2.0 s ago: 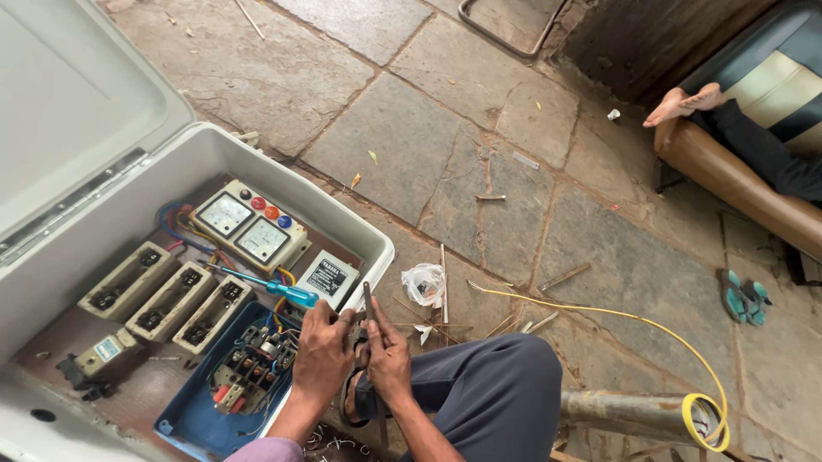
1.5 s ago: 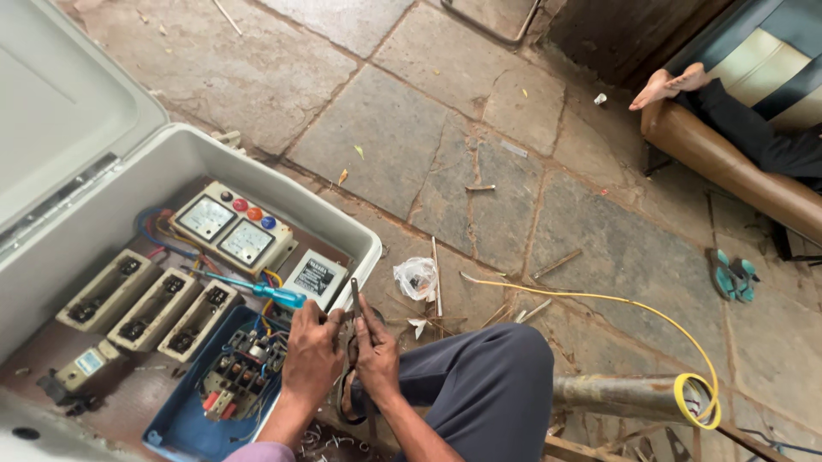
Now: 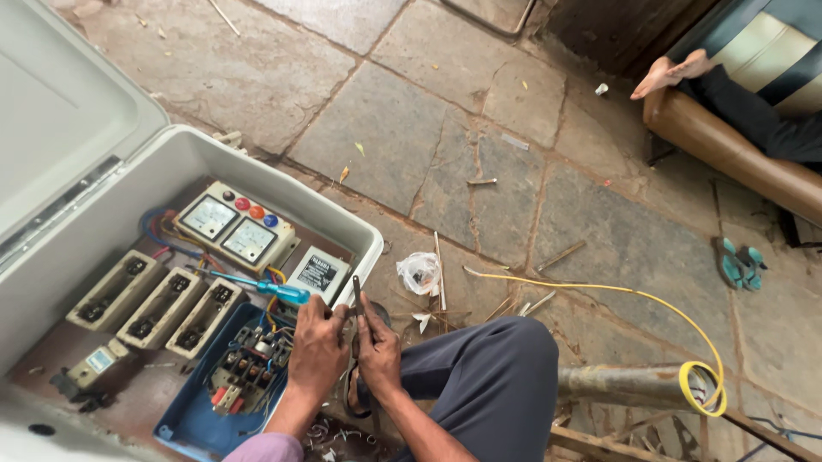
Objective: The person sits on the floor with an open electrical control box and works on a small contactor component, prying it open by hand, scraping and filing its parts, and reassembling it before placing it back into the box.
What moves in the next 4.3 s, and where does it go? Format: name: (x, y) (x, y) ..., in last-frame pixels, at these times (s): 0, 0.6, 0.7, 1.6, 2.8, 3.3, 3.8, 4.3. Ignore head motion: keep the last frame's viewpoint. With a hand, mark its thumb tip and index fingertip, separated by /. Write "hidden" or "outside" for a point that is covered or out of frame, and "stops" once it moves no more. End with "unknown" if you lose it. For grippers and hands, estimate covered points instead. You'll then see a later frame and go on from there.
thin flat metal file: (365, 353) (364, 348) (364, 355) (367, 337) (351, 358) (351, 359) (350, 356) (347, 350)
small rectangular metal contactor part: (347, 327) (348, 323) (348, 328) (324, 318) stops
left hand: (342, 331)/(346, 308) (344, 325)/(345, 307) (344, 326)/(344, 308) (334, 311)/(332, 298) stops
right hand: (357, 316)/(362, 289) (356, 311)/(361, 284) (356, 310)/(361, 284) (336, 298)/(337, 300) (344, 323)/(347, 289) (343, 320)/(347, 288) (345, 321)/(350, 290) (341, 308)/(347, 276)

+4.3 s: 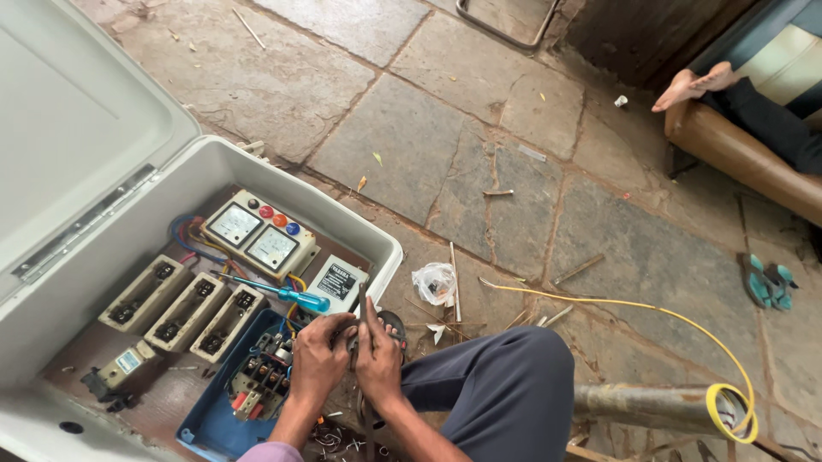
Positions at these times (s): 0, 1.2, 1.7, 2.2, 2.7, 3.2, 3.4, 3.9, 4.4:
thin flat metal file: (366, 362) (372, 370) (371, 373) (375, 369) (359, 367) (329, 400) (322, 410) (328, 392) (332, 393)
small rectangular metal contactor part: (343, 334) (342, 333) (341, 332) (343, 333) (332, 335) (310, 362) (308, 367) (317, 361) (326, 357)
left hand: (350, 326)/(352, 313) (350, 324)/(350, 312) (349, 323)/(350, 311) (351, 325)/(348, 311) (339, 332)/(329, 323) (299, 350)/(317, 334) (302, 351)/(318, 336) (314, 349)/(323, 331) (320, 349)/(328, 332)
right hand: (360, 319)/(367, 287) (365, 325)/(370, 300) (365, 329)/(370, 302) (371, 326)/(377, 299) (359, 331)/(362, 309) (323, 356)/(321, 328) (316, 361)/(317, 328) (323, 348)/(325, 318) (332, 353)/(335, 326)

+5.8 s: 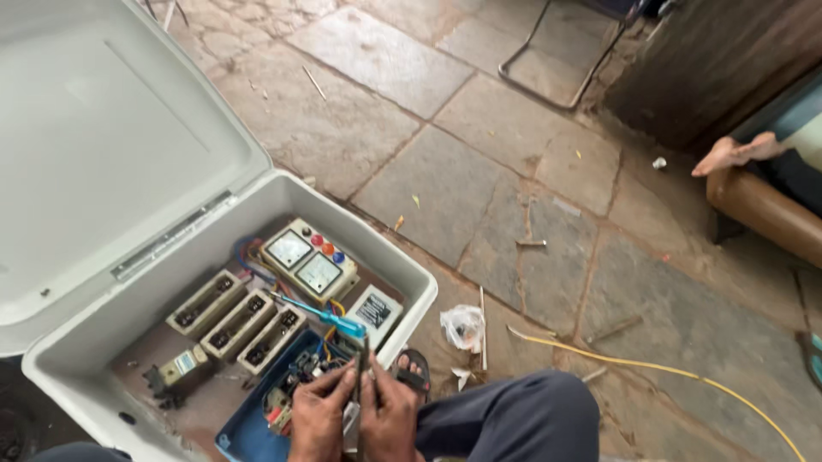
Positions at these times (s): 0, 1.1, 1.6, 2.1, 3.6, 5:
thin flat metal file: (362, 411) (394, 399) (399, 394) hidden hidden hidden
small rectangular metal contactor part: (356, 379) (355, 378) (359, 411) (347, 416) stops
left hand: (356, 367)/(358, 356) (344, 368)/(366, 357) (356, 381)/(375, 384) (349, 382)/(353, 401) (351, 391)/(360, 406) (343, 387)/(359, 397)
right hand: (366, 374)/(373, 352) (405, 354)/(398, 344) (384, 401)/(371, 396) (364, 413)/(346, 410) (361, 420)/(352, 413) (354, 427)/(347, 421)

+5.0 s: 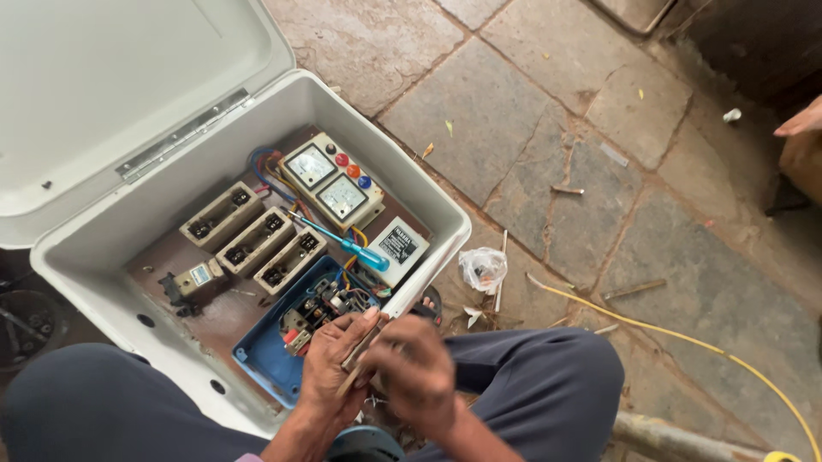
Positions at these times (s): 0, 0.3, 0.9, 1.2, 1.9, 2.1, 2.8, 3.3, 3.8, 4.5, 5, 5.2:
thin flat metal file: hidden hidden hidden hidden hidden hidden hidden hidden (445, 305) (376, 364) (372, 370) (379, 363)
small rectangular metal contactor part: (363, 344) (363, 343) (362, 342) (361, 340) (361, 343) (360, 344) (359, 346) (360, 347) (356, 332) (365, 323) (365, 327) (370, 329)
left hand: (365, 313)/(381, 324) (365, 313)/(378, 324) (365, 310)/(379, 324) (366, 311)/(377, 324) (366, 312)/(378, 328) (365, 310)/(379, 326) (363, 313)/(379, 326) (365, 315)/(375, 331) (348, 302)/(370, 302) (356, 291)/(371, 303) (361, 295)/(372, 303) (363, 296)/(372, 305)
right hand: (376, 355)/(370, 350) (381, 353)/(373, 345) (381, 352)/(371, 344) (379, 346)/(375, 338) (384, 347)/(370, 341) (385, 351)/(373, 341) (399, 329)/(391, 322) (403, 323)/(393, 318) (430, 296)/(430, 288) (382, 318)/(384, 287) stops

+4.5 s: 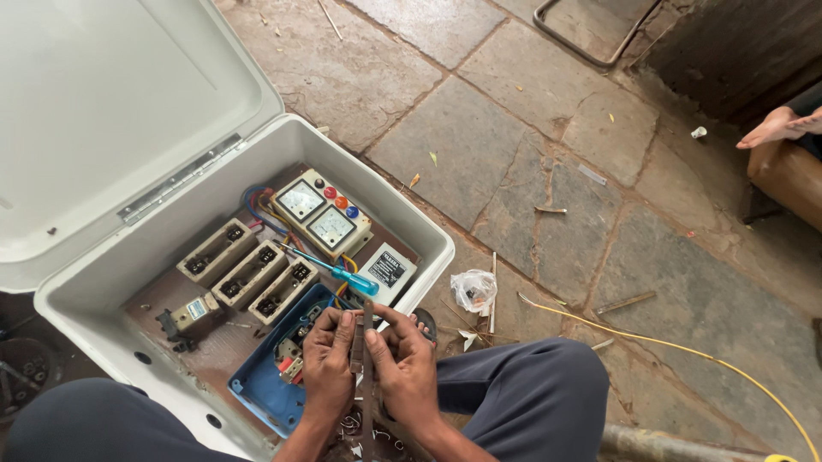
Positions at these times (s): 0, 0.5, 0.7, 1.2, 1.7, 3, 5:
thin flat metal file: (367, 382) (364, 387) (371, 381) (367, 388) (404, 353) (340, 268) hidden
left hand: (345, 312)/(361, 323) (351, 315)/(362, 323) (353, 317)/(362, 325) (355, 317)/(366, 323) (351, 314)/(367, 319) (339, 280)/(347, 291) unknown
right hand: (371, 336)/(373, 307) (366, 340)/(372, 307) (369, 338)/(374, 305) (371, 333)/(377, 302) (414, 290)/(418, 268) (351, 278)/(345, 272) unknown

